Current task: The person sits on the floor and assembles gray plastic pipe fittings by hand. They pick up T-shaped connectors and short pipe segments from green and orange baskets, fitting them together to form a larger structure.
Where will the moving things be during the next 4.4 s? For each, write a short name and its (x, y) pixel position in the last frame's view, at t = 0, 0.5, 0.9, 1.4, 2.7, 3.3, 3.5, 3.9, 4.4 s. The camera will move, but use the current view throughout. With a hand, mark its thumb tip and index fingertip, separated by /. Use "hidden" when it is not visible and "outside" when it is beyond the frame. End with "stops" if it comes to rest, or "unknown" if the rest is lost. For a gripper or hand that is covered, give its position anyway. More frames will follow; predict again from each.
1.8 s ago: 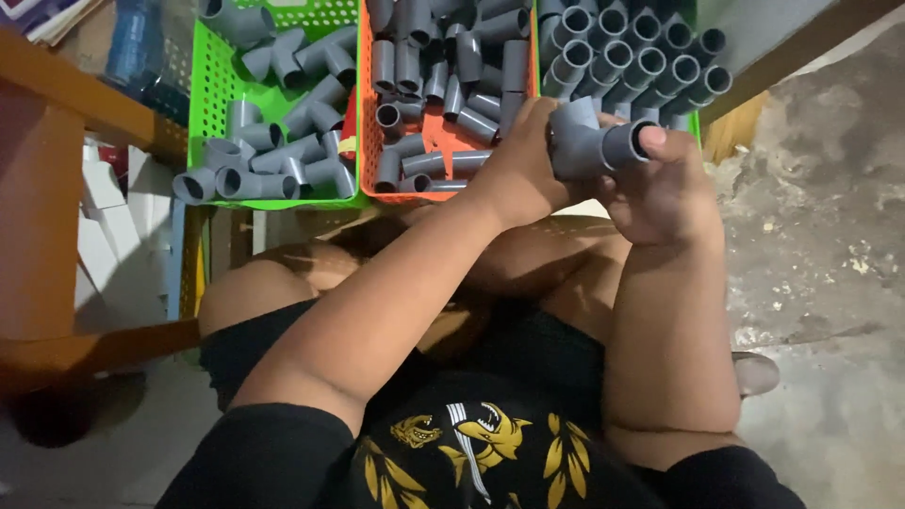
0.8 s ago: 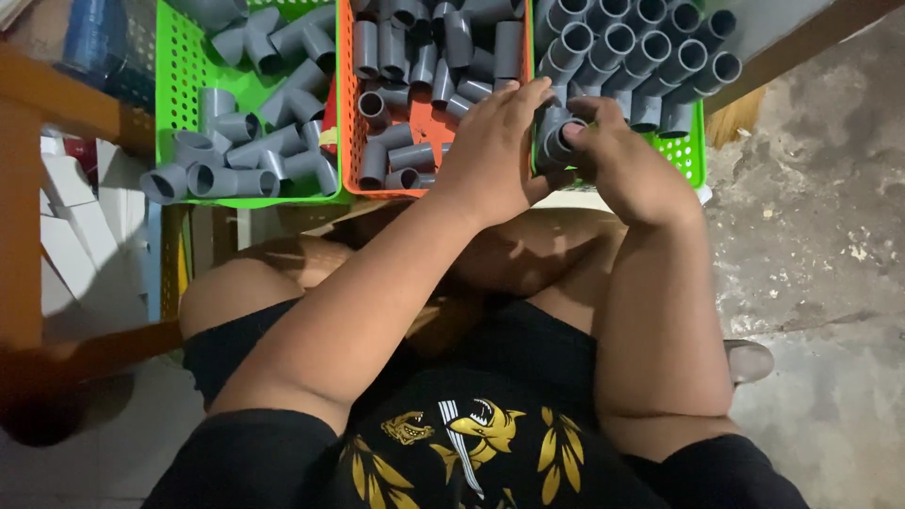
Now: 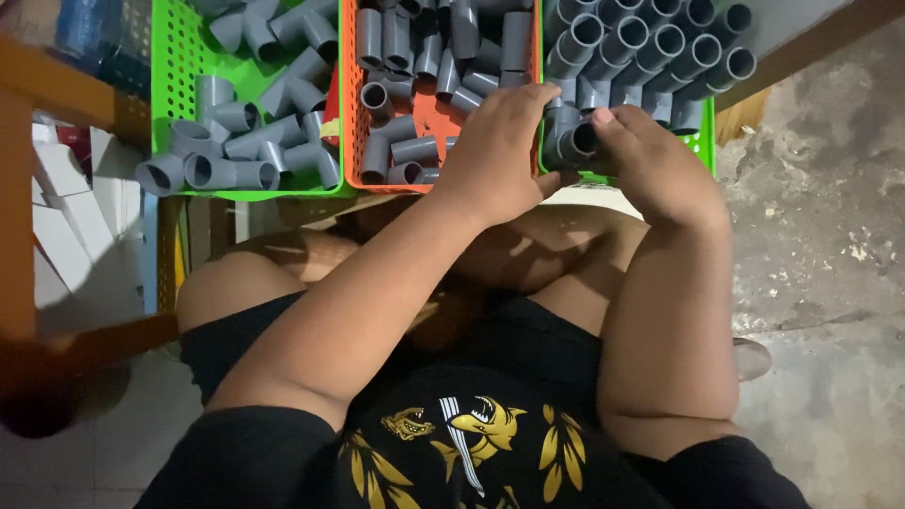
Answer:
gray T-shaped connector: (296, 83) (296, 83) (296, 83) (296, 83) (296, 83) (295, 78) (276, 62) (348, 98) (371, 107)
left hand: (560, 176)/(551, 88) (556, 174)/(554, 108) (575, 182)/(550, 94) (388, 123)/(353, 81) (315, 130)/(282, 92) (318, 143)/(281, 74) (316, 138)/(267, 67) (353, 160)/(326, 81) (379, 152)/(342, 74)
right hand: (608, 115)/(597, 137) (610, 105)/(595, 136) (664, 81)/(624, 123) (536, 103)/(550, 96) (320, 102)/(312, 65) (313, 85)/(304, 53) (296, 76)/(282, 31) (335, 130)/(354, 69) (442, 130)/(433, 85)

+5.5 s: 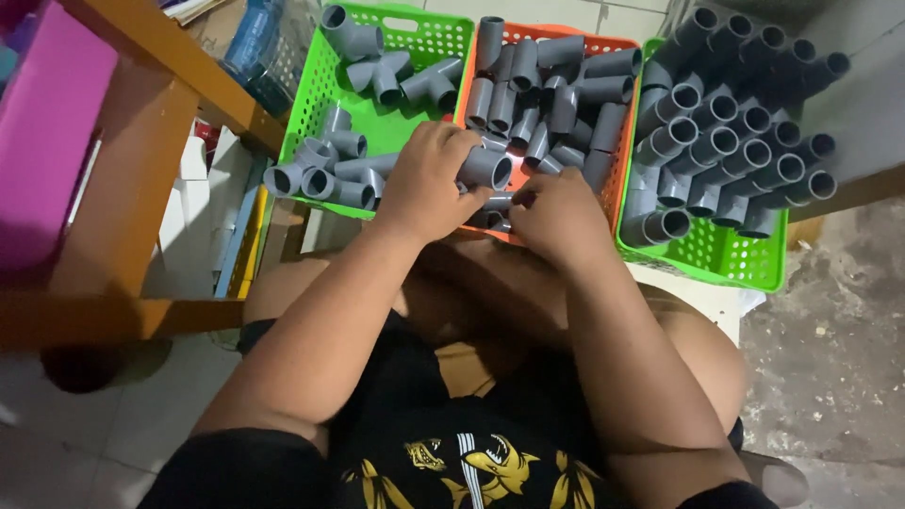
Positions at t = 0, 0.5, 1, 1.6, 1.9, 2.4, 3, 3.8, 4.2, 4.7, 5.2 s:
short gray pipe segment: (520, 202) (529, 185) (514, 197) (534, 176) (536, 171) (523, 174) (523, 173) (523, 172) (521, 174) (528, 174) (521, 170)
left hand: (481, 189)/(478, 144) (467, 198)/(475, 139) (494, 209)/(493, 140) (505, 215)/(489, 148) (511, 222)/(506, 145) (497, 197)/(493, 150) (495, 187)/(494, 147) (490, 181)/(492, 145) stops
right hand: (525, 212)/(520, 203) (517, 200)/(530, 166) (481, 205)/(494, 155) (527, 178)/(535, 164) (569, 153)/(544, 175) (553, 164)/(549, 140) (554, 161)/(549, 157) (541, 171)/(544, 155) (538, 198)/(536, 186) (536, 194)/(544, 152) (548, 162)/(551, 145)

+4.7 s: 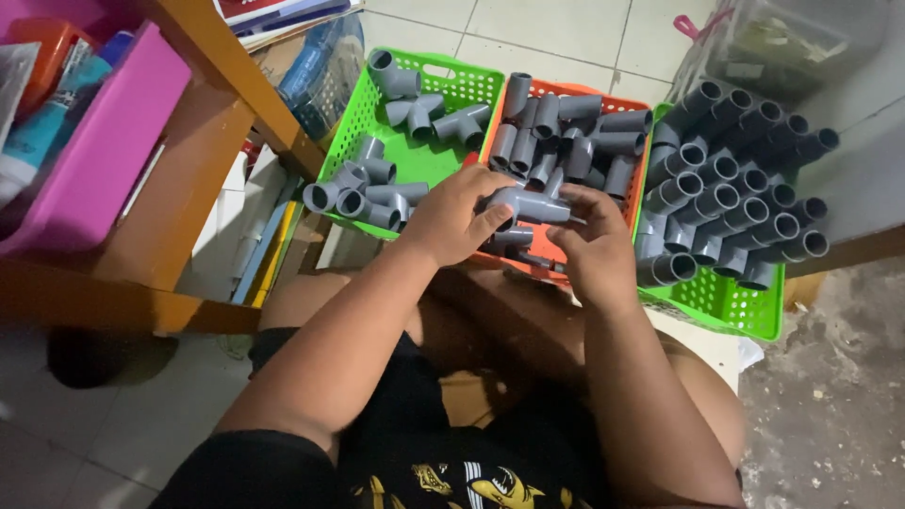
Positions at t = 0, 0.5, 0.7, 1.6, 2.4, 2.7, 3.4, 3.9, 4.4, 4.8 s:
right hand: (552, 229)/(561, 192) (564, 202)/(566, 188) (559, 210)/(559, 199) (563, 229)/(556, 222) (562, 238)/(564, 198) (553, 207)/(549, 192) (565, 201)/(569, 186) (568, 198)/(565, 189) (560, 203)/(552, 195) (561, 214)/(560, 188)

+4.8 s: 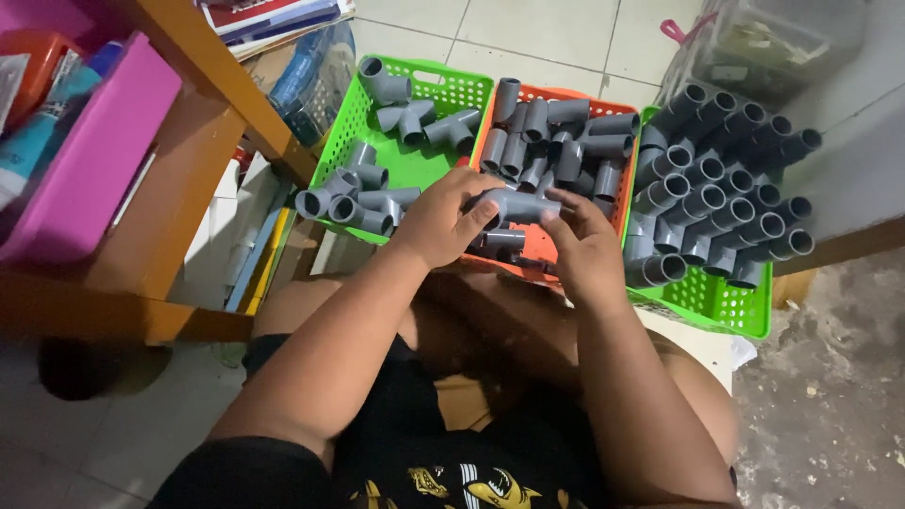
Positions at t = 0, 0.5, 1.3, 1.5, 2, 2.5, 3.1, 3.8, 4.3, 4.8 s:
right hand: (554, 218)/(552, 193) (558, 218)/(558, 199) (560, 207)/(563, 192) (553, 236)/(565, 184) (553, 215)/(559, 189) (546, 225)/(550, 200) (544, 217)/(545, 202) (557, 240)/(557, 214) (551, 202)/(544, 232) (552, 211)/(550, 205)

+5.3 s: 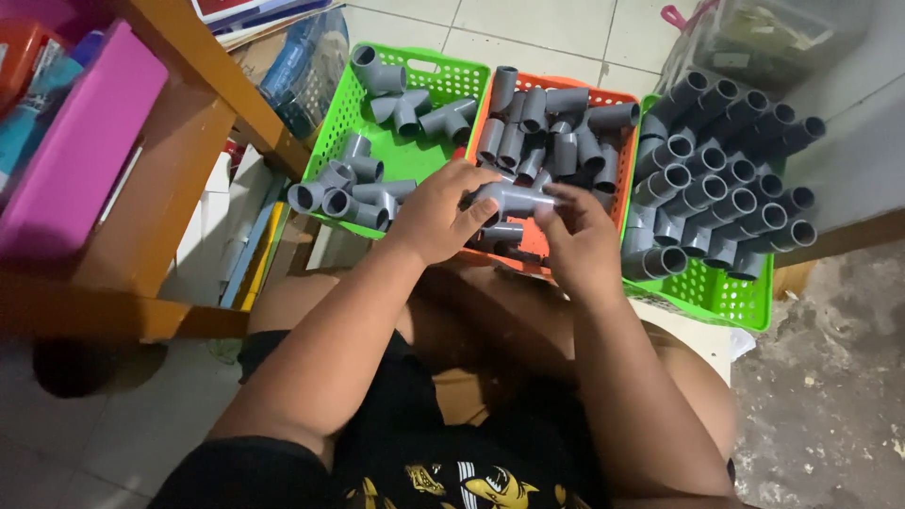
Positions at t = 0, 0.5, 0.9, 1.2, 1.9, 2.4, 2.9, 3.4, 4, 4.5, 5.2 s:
short gray pipe segment: (532, 204) (534, 205) (533, 206) (532, 208) (525, 217) (516, 220) (519, 218) (523, 216) (528, 220) (524, 213) (507, 226)
left hand: (498, 202)/(502, 179) (497, 206)/(491, 184) (496, 202)/(497, 182) (493, 201)/(499, 182) (486, 195)/(503, 179) (482, 199)/(499, 191) (465, 187)/(490, 181) (502, 237)/(486, 187) (509, 241)/(490, 197) (504, 207)/(476, 194) (496, 203)/(464, 205)
right hand: (545, 212)/(550, 190) (523, 251)/(597, 157) (577, 255)/(545, 267) (554, 255)/(552, 274) (546, 216)/(547, 224) (533, 226)/(536, 215) (522, 237)/(525, 199) (520, 225)/(538, 235) (530, 231)/(540, 209) (522, 234)/(534, 205) (529, 223)/(525, 238)

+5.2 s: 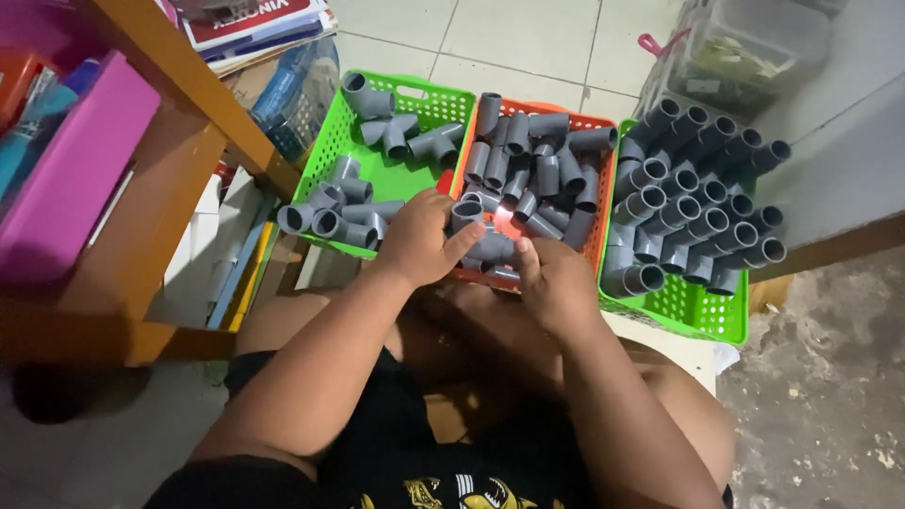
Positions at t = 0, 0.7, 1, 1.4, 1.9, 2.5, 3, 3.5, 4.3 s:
gray T-shaped connector: (471, 230) (472, 233) (470, 234) (469, 234) (474, 252) (474, 234) (469, 239) stops
short gray pipe segment: (501, 249) (498, 250) (504, 255) (503, 253) (500, 283) (511, 260) (514, 254) stops
left hand: (489, 228)/(458, 229) (484, 222)/(455, 232) (481, 223)/(454, 234) (478, 223)/(449, 233) (479, 226)/(457, 233) (488, 242)/(452, 215) (452, 250)/(466, 217) (449, 253)/(485, 222) (461, 254)/(485, 223)
right hand: (522, 245)/(518, 259) (518, 253)/(513, 234) (506, 264)/(510, 226) (500, 269)/(508, 223) (518, 252)/(519, 225) (498, 271)/(510, 234) (495, 264)/(512, 239) (523, 252)/(527, 245) (528, 250)/(531, 240)

